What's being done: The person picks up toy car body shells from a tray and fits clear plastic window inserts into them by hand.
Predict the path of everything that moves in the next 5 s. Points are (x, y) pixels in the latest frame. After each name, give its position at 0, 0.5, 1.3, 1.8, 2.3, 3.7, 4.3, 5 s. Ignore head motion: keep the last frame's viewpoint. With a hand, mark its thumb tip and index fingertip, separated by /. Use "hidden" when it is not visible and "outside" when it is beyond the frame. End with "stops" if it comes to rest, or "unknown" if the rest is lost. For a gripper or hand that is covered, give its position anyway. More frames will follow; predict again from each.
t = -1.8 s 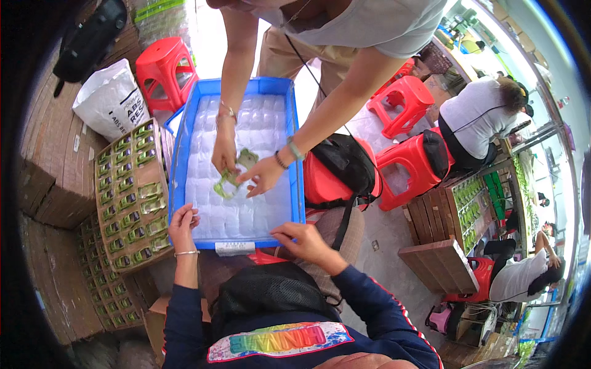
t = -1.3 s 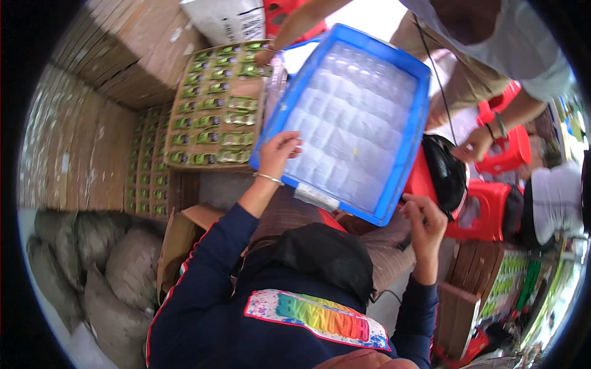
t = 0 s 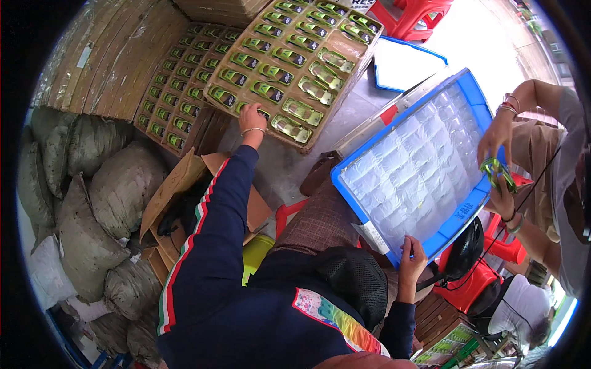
green toy car body shell: (254, 112) (251, 113) (248, 97) (301, 110) (400, 189) (410, 192) (425, 230) (438, 239)
left hand: (258, 113)/(258, 106) (247, 123)/(254, 109) (251, 95)/(244, 95) (280, 79)/(315, 79) (384, 156)/(406, 158) (392, 160)/(410, 167) (409, 191)/(425, 193) (417, 221)/(426, 198)
right hand: (408, 240)/(407, 238) (405, 239)/(405, 237) (403, 235)/(404, 233) (405, 228)/(404, 227) (429, 214)/(431, 210) (454, 191)/(457, 183) (442, 252)/(440, 242) (446, 242)/(450, 233)

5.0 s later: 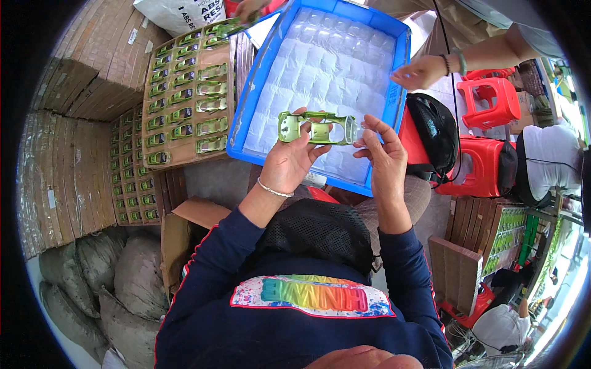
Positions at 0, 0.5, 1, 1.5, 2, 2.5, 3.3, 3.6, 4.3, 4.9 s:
green toy car body shell: (317, 128) (323, 131) (318, 133) (317, 138) (313, 140) (312, 143) (316, 148) (317, 149) (313, 145) (312, 145)
clear plastic window insert: (358, 132) (351, 132) (336, 136) (334, 143) (328, 145) (326, 148) (328, 155) (326, 154) (322, 150) (320, 150)
left hand: (304, 131)/(307, 108) (285, 119)/(316, 110) (281, 111)/(321, 112) (279, 111)/(324, 117) (273, 109)/(319, 117) (271, 108)/(318, 119) (274, 110)/(324, 126) (266, 108)/(324, 126) (249, 111)/(323, 119) (254, 110)/(322, 124)
right hand: (367, 130)/(369, 120) (355, 143)/(359, 124) (350, 154)/(349, 142) (358, 169)/(354, 155) (352, 171)/(346, 155) (360, 169)/(352, 157) (356, 182)/(348, 169) (357, 181)/(344, 168) (349, 190)/(338, 171) (342, 187)/(330, 170)

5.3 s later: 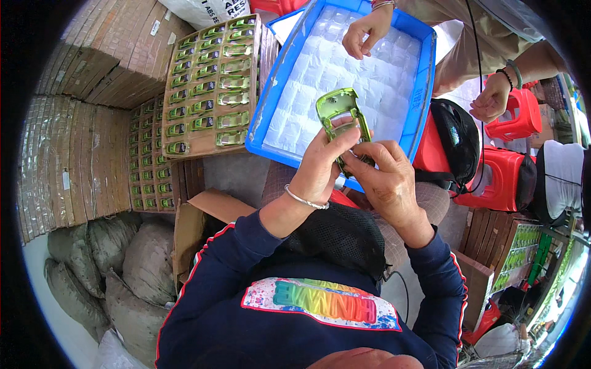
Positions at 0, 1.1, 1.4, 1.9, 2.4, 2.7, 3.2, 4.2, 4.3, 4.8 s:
green toy car body shell: (344, 129) (361, 136) (358, 134) (350, 126) (345, 121) (348, 125) (341, 121) (335, 118) (334, 118) (329, 119)
clear plastic window insert: (347, 135) (360, 138) (357, 135) (350, 128) (346, 127) (348, 130) (345, 126) (336, 125) (334, 125) (328, 126)
left hand: (340, 122)/(358, 125) (349, 144)/(351, 127) (349, 140)/(346, 135) (346, 131)/(346, 127) (341, 146)/(345, 128) (348, 149)/(343, 141) (338, 127)/(336, 119) (327, 122)/(326, 109) (327, 124)/(327, 113) (321, 130)/(316, 116)
right hand: (358, 173)/(350, 158) (359, 143)/(356, 133) (358, 140)/(354, 129) (354, 132)/(353, 117) (354, 138)/(352, 129) (355, 139)/(351, 136) (353, 136)/(353, 130) (346, 139)/(339, 134) (347, 140)/(336, 133) (335, 128)/(333, 118)

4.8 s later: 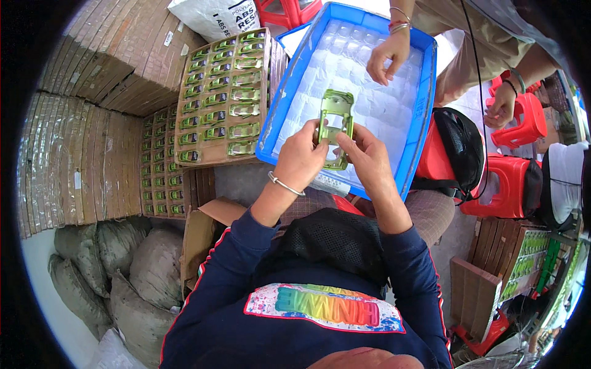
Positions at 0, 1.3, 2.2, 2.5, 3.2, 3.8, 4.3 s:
green toy car body shell: (334, 128) (246, 136) (211, 153) stops
green toy car body shell: (214, 133) (214, 133) (214, 133) (213, 136) (208, 135) (235, 85) (299, 94)
clear plastic window insert: (333, 135) (246, 140) hidden hidden hidden hidden hidden
clear plastic window insert: hidden hidden hidden hidden (393, 68) (407, 69) (398, 89)
left hand: (327, 139)/(322, 125) (242, 142)/(241, 134) (213, 150)/(216, 143) (215, 139)/(217, 130) (212, 140)/(203, 136) (220, 98)/(235, 84) (281, 99)/(299, 86)
right hand: (340, 137)/(338, 128) (264, 133)/(270, 118) (377, 129)/(379, 124) (374, 111)/(376, 108) (387, 75)/(401, 61) (408, 70)/(410, 64) (394, 90)/(399, 83)

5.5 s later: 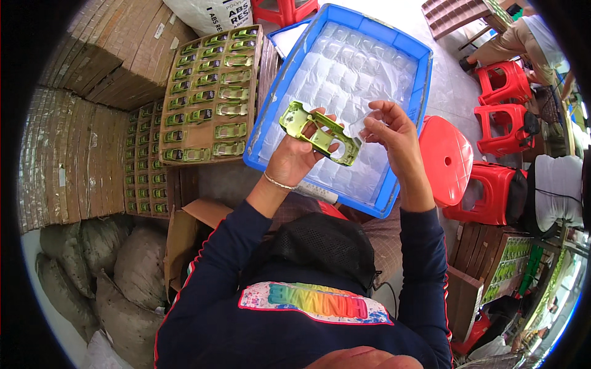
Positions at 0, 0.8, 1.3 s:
green toy car body shell: (319, 134) (313, 151) (313, 151)
clear plastic window insert: (359, 129) (339, 164) (326, 163)
left hand: (308, 146)/(321, 110) (303, 171)/(317, 118) (299, 158)/(322, 122)
right hand: (368, 123)/(370, 105) (359, 193)/(358, 165) (354, 185)/(347, 168)

